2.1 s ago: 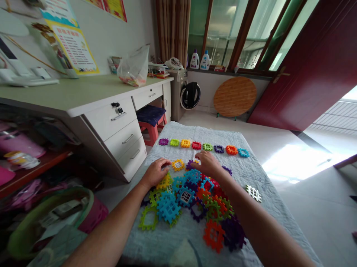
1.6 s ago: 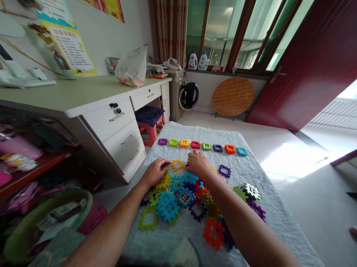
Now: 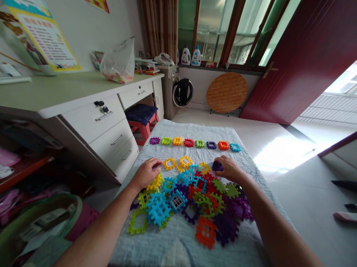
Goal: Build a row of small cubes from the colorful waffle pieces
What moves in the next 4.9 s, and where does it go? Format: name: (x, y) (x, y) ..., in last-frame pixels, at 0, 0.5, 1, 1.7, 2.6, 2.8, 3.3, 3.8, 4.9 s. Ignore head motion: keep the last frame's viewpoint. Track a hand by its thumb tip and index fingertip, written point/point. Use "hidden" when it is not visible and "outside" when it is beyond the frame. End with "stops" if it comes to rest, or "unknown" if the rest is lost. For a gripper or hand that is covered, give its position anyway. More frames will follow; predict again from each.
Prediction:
dark purple solid waffle piece: (218, 166) (216, 165) (211, 142) stops
dark purple frame waffle piece: (218, 168) (216, 167) (211, 143) (210, 144) hidden hidden hidden hidden hidden
green solid waffle piece: (220, 186) (220, 186) (220, 186) (220, 186) (220, 186) (220, 186) (220, 184) (226, 169) (224, 171)
right hand: (217, 172)/(214, 163) (216, 171)/(217, 162) (212, 146)/(211, 139) (212, 147)/(210, 138) (235, 169)/(236, 171) (235, 178)/(234, 173) (224, 194)/(216, 178) (224, 174)/(224, 164) (232, 194)/(225, 183)

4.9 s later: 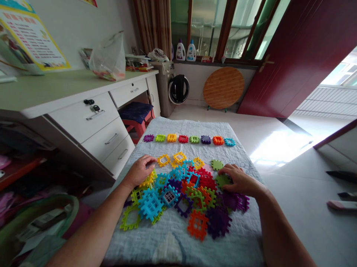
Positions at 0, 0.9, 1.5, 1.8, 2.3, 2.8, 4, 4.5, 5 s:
green solid waffle piece: (217, 165) (217, 165) (217, 165) (217, 166) (217, 166) (200, 141) hidden hidden hidden
green solid waffle piece: (223, 180) (217, 163) (217, 163) (217, 164) (217, 165) (200, 140) (194, 138) stops
yellow window waffle piece: (198, 162) (198, 162) (198, 162) (198, 162) (198, 162) (198, 162) (198, 162) (198, 161) (206, 154)
right hand: (224, 187)/(218, 176) (220, 160)/(220, 158) (215, 168)/(214, 159) (217, 169)/(214, 158) (217, 170)/(213, 158) (200, 146)/(197, 135) (203, 154)/(201, 145) (198, 165)/(199, 156) (206, 158)/(205, 154)

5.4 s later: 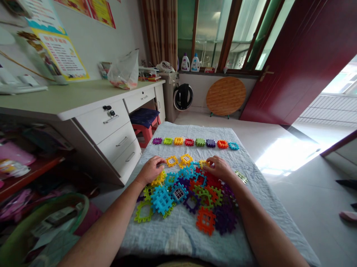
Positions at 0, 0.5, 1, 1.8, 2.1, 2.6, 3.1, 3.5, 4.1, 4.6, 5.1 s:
yellow window waffle piece: (186, 159) (186, 159) (187, 158) (184, 150) (186, 161) (186, 163) (190, 158) (195, 162) (197, 162) (187, 154) (177, 139)
yellow window waffle piece: (204, 164) (204, 163) (204, 164) (204, 164) (205, 164) (204, 164) (202, 161) (200, 164) (198, 164) (187, 157) (178, 140)
left hand: (163, 166)/(166, 164) (179, 162)/(183, 156) (188, 162)/(189, 159) (185, 151)/(185, 145) (186, 161)/(190, 154) (181, 168)/(192, 160) (189, 165)/(197, 153) (193, 168)/(202, 156) (198, 168)/(204, 157) (186, 160)/(192, 150) (174, 144)/(176, 137)
right hand: (204, 167)/(206, 164) (209, 167)/(204, 161) (208, 168)/(203, 163) (207, 169)/(203, 161) (208, 167)/(204, 159) (208, 166)/(205, 161) (206, 161)/(204, 156) (203, 163)/(201, 160) (203, 162)/(201, 156) (205, 163)/(203, 158) (206, 165)/(202, 161)

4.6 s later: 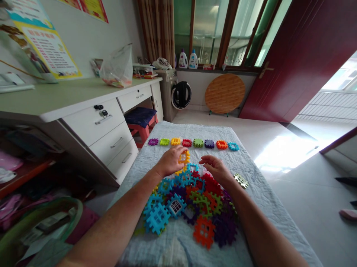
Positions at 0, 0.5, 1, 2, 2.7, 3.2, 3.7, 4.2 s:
yellow window waffle piece: (184, 156) (174, 139) stops
yellow window waffle piece: (184, 159) (175, 141) (178, 141) (177, 140) hidden hidden hidden hidden
blue waffle piece with white window: (175, 206) (175, 206) (175, 206) (175, 206) (176, 205) (186, 180) hidden hidden
light blue window waffle piece: hidden hidden hidden hidden hidden hidden (205, 166) (196, 167)
left hand: (183, 163)/(189, 152) (171, 145)/(173, 137) (176, 145)/(179, 138) (178, 145)/(180, 132) (171, 225)/(179, 186) (189, 191)/(190, 167) (179, 167)/(176, 155) (184, 187)/(186, 169)
right hand: (204, 165)/(201, 159) (205, 167)/(200, 163) (205, 167)/(201, 163) (204, 168)/(200, 164) (194, 203)/(187, 169) (200, 182)/(194, 172) (211, 173)/(207, 168) (196, 178)/(191, 162)

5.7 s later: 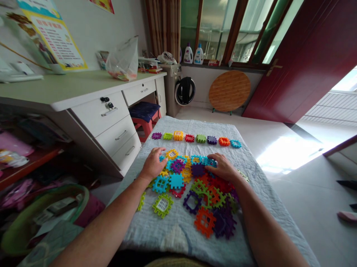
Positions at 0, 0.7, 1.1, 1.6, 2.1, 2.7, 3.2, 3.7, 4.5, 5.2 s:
light blue window waffle piece: (210, 162) (215, 166) (213, 161) (218, 158) (219, 156) (216, 159) (216, 160) (222, 157) (220, 156) (236, 141)
right hand: (206, 166)/(207, 158) (211, 172)/(212, 163) (209, 167)/(209, 156) (214, 163)/(213, 152) (213, 159)/(216, 150) (213, 163)/(213, 154) (212, 163)/(212, 156) (221, 161)/(221, 151) (220, 162)/(218, 152) (237, 146)/(237, 130)

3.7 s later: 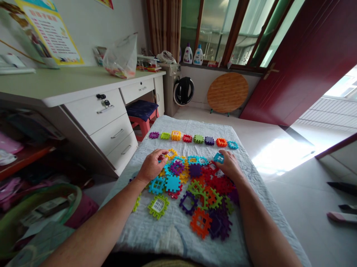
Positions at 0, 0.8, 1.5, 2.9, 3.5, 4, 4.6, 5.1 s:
light blue window waffle piece: (219, 158) (217, 157) (233, 143) stops
left hand: (165, 158)/(169, 153) (166, 158)/(169, 153) (167, 158)/(169, 153) (160, 153)/(160, 149) (166, 154)/(166, 151) (166, 157)/(167, 152) stops
right hand: (218, 162)/(218, 152) (217, 163)/(216, 153) (234, 147)/(234, 132) (235, 148)/(230, 135) (233, 147)/(231, 135) (229, 145)/(229, 138) stops

